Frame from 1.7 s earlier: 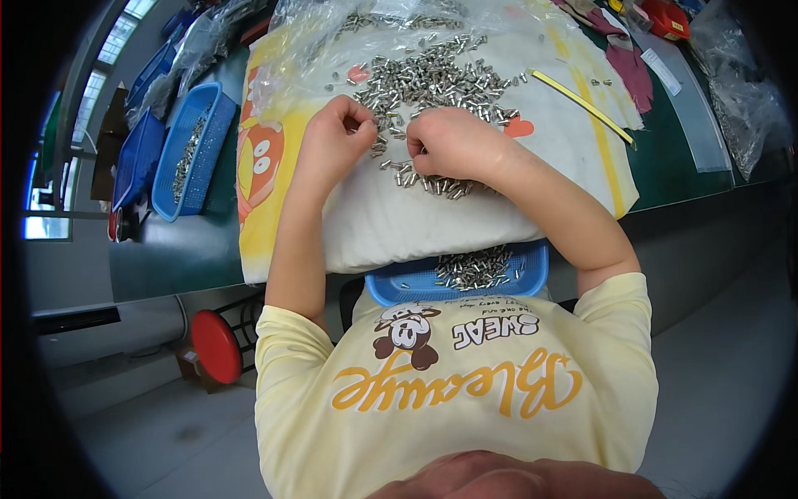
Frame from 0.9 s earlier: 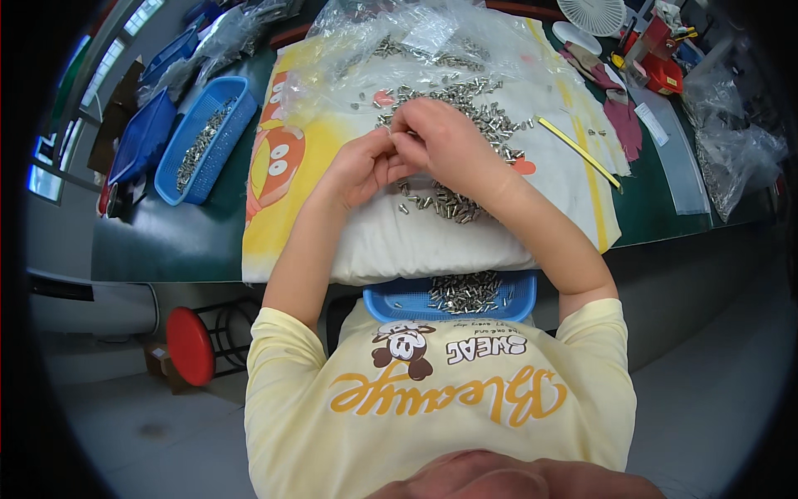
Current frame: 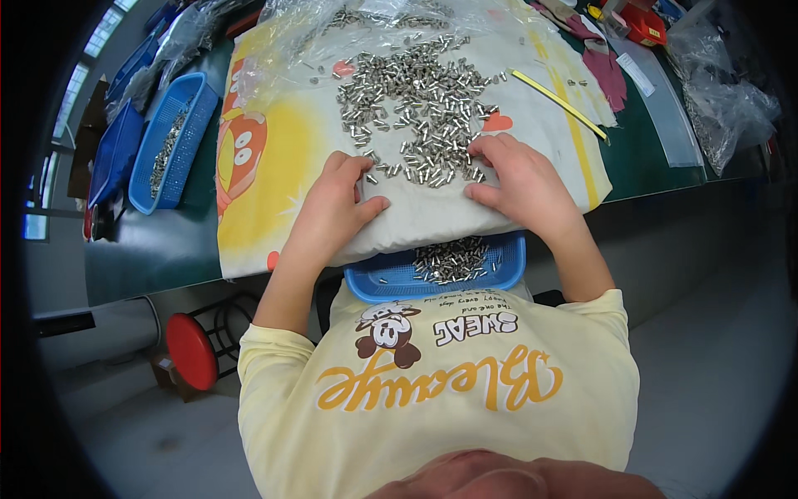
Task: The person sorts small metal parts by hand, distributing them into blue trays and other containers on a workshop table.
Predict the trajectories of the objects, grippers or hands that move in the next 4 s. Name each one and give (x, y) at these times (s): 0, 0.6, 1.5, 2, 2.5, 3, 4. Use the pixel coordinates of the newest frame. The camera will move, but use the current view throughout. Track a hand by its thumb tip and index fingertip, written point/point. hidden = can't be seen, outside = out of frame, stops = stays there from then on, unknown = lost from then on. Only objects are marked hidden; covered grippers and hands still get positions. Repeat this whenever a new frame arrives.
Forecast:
bunch of small silver metal pins: hidden (432, 182) (428, 204) (434, 202) (436, 202) (440, 205) (421, 208)
left hand: (380, 205)/(368, 168) (427, 203)/(426, 178) (427, 220)/(422, 202) (416, 212)/(419, 197) (419, 213)/(431, 184) (428, 215)/(438, 173) (393, 211)/(407, 173)
right hand: (475, 187)/(474, 151) (453, 197)/(452, 176) (449, 210)/(443, 197) (466, 197)/(465, 189) (448, 209)/(445, 192) (451, 216)/(446, 196) (440, 224)/(429, 195)

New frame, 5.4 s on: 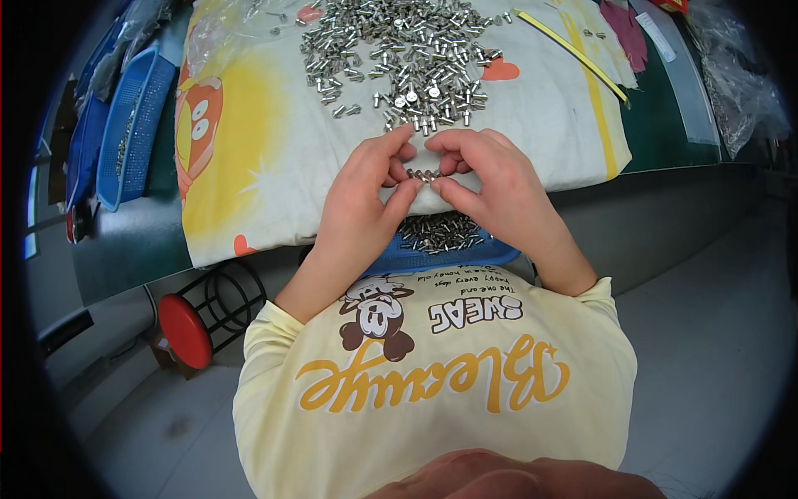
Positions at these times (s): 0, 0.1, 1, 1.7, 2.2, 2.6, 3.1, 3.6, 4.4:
bunch of small silver metal pins: hidden hidden (414, 154) (413, 170) (414, 162) (419, 161) (405, 159) (415, 165) (392, 172)
left hand: (412, 184)/(413, 127) (413, 187)/(416, 131) (404, 175)/(408, 111) (399, 190)/(406, 132) (403, 182)/(412, 123) (407, 176)/(415, 124) (399, 171)/(406, 120) (404, 178)/(409, 119) (361, 176)/(368, 124)
right hand: (439, 183)/(435, 149) (439, 182)/(434, 149) (435, 161)/(436, 139) (430, 172)/(441, 157) (445, 150)/(446, 138) (440, 175)/(450, 157) (432, 166)/(426, 150) (428, 177)/(430, 155) (415, 192)/(398, 159)

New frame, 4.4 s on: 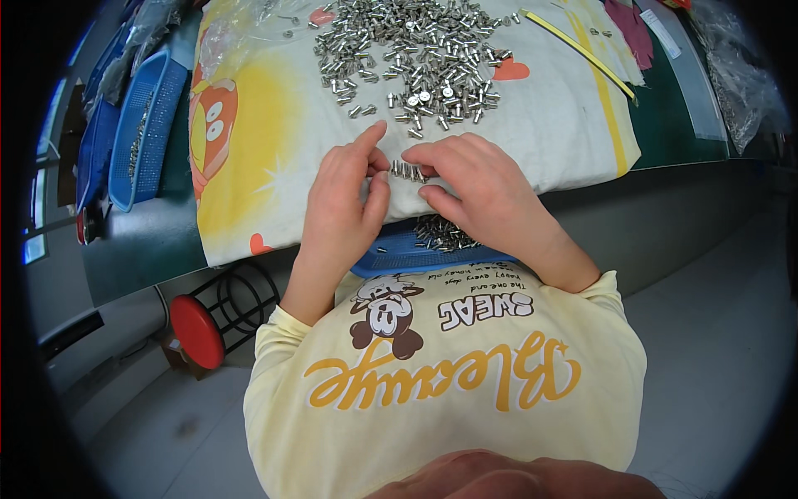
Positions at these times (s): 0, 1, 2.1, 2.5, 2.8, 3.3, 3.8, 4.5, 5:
bunch of small silver metal pins: (407, 171) (428, 175) hidden hidden hidden hidden hidden hidden hidden
bunch of small silver metal pins: hidden hidden (420, 156) (423, 168) (426, 170) (426, 164) (432, 166) (429, 167) (408, 171)
left hand: (376, 176)/(382, 125) (414, 187)/(418, 130) (412, 171)/(416, 150) (403, 174)/(414, 162) (415, 179)/(410, 161) (405, 176)/(407, 128) (417, 176)/(422, 129) (390, 176)/(400, 127) (372, 174)/(390, 127)
right hand: (429, 191)/(413, 158) (437, 187)/(438, 169) (447, 161)/(437, 145) (446, 175)/(436, 162) (436, 180)/(430, 159) (451, 147)/(451, 134) (458, 174)/(445, 157) (462, 175)/(444, 150) (437, 182)/(417, 157)

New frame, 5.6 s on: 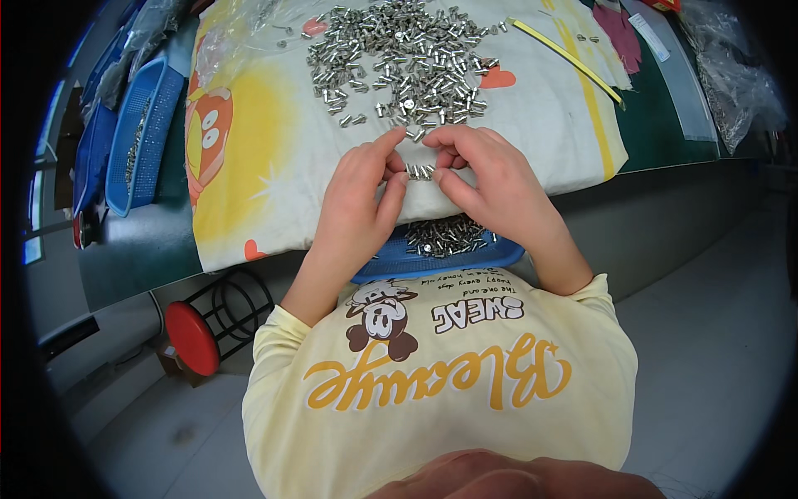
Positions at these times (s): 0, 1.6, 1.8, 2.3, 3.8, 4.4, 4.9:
bunch of small silver metal pins: hidden (413, 159) (416, 160) (427, 171) (425, 163) (400, 168) (418, 167)
left hand: (398, 180)/(405, 130) (406, 170)/(411, 125) (402, 180)/(404, 142) (407, 183)/(407, 168) (405, 177)/(408, 123) (373, 171)/(381, 123) (394, 177)/(403, 130)
right hand: (443, 175)/(433, 145) (430, 169)/(424, 151) (445, 170)/(439, 156) (440, 176)/(445, 164) (455, 171)/(439, 137) (427, 179)/(406, 147) (438, 175)/(426, 139)

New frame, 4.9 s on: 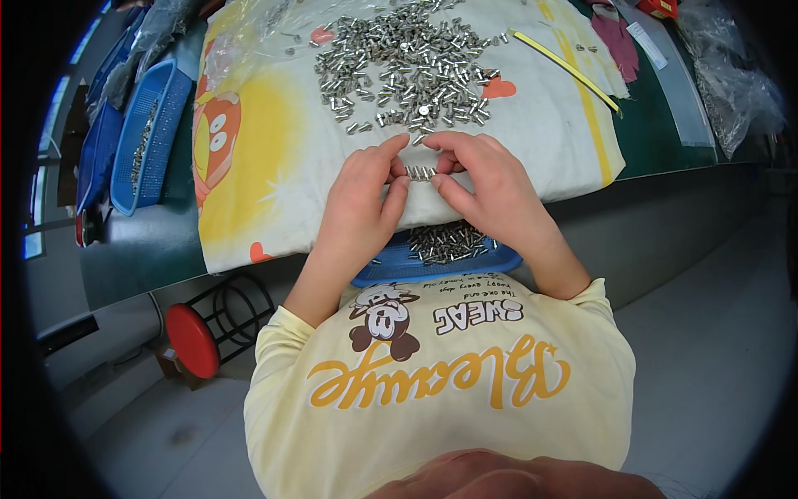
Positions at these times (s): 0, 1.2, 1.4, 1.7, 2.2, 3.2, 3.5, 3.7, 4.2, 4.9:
bunch of small silver metal pins: hidden (423, 133) (421, 147) (420, 158) (419, 171) (420, 173) (424, 174) (425, 176) (426, 176) (408, 181)
left hand: (399, 183)/(407, 137) (408, 149)/(406, 97) (408, 164)/(407, 110) (416, 179)/(420, 127) (406, 187)/(416, 144) (414, 188)/(416, 138) (415, 186)/(422, 139) (416, 188)/(422, 142) (418, 188)/(423, 140) (380, 188)/(390, 139)
right hand: (441, 182)/(430, 146) (432, 151)/(435, 124) (428, 159)/(425, 137) (445, 167)/(443, 152) (436, 179)/(446, 162) (451, 177)/(444, 165) (446, 183)/(429, 161) (447, 179)/(432, 156) (446, 185)/(426, 156) (434, 190)/(410, 153)

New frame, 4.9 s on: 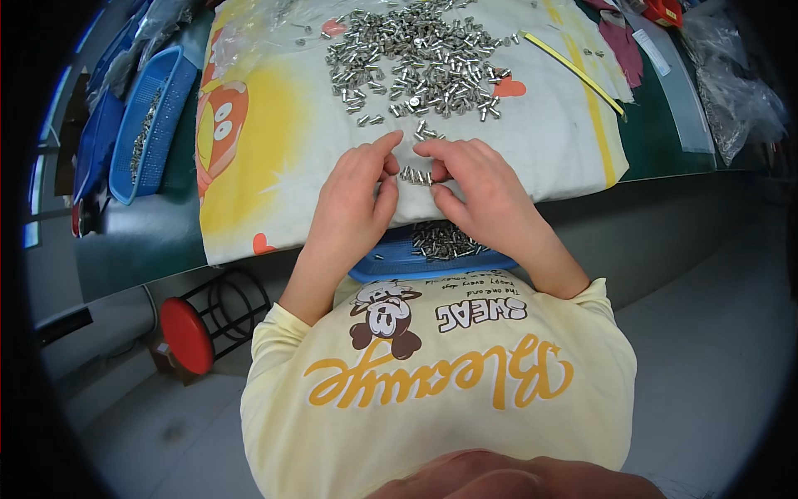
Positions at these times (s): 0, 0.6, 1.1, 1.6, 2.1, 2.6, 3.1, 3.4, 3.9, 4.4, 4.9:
bunch of small silver metal pins: (416, 176) (425, 174) (428, 172) (439, 194) hidden hidden hidden hidden hidden hidden hidden
bunch of small silver metal pins: hidden hidden hidden hidden (424, 142) (420, 158) (420, 162) (423, 162) (427, 170) (406, 176) (418, 175)
left hand: (387, 182)/(400, 134) (405, 188)/(411, 141) (420, 181)/(412, 124) (426, 203)/(436, 148) (418, 155)/(420, 102) (401, 178)/(409, 124) (409, 176)/(412, 121) (411, 175)/(416, 121) (404, 184)/(406, 127) (382, 182)/(389, 131) (393, 183)/(400, 134)
right hand: (442, 186)/(420, 148) (451, 183)/(433, 145) (446, 177)/(436, 139) (450, 203)/(447, 183) (440, 152)/(441, 134) (443, 161)/(449, 150) (443, 174)/(447, 162) (440, 172)/(439, 154) (454, 181)/(443, 153) (429, 186)/(415, 159) (442, 185)/(427, 154)

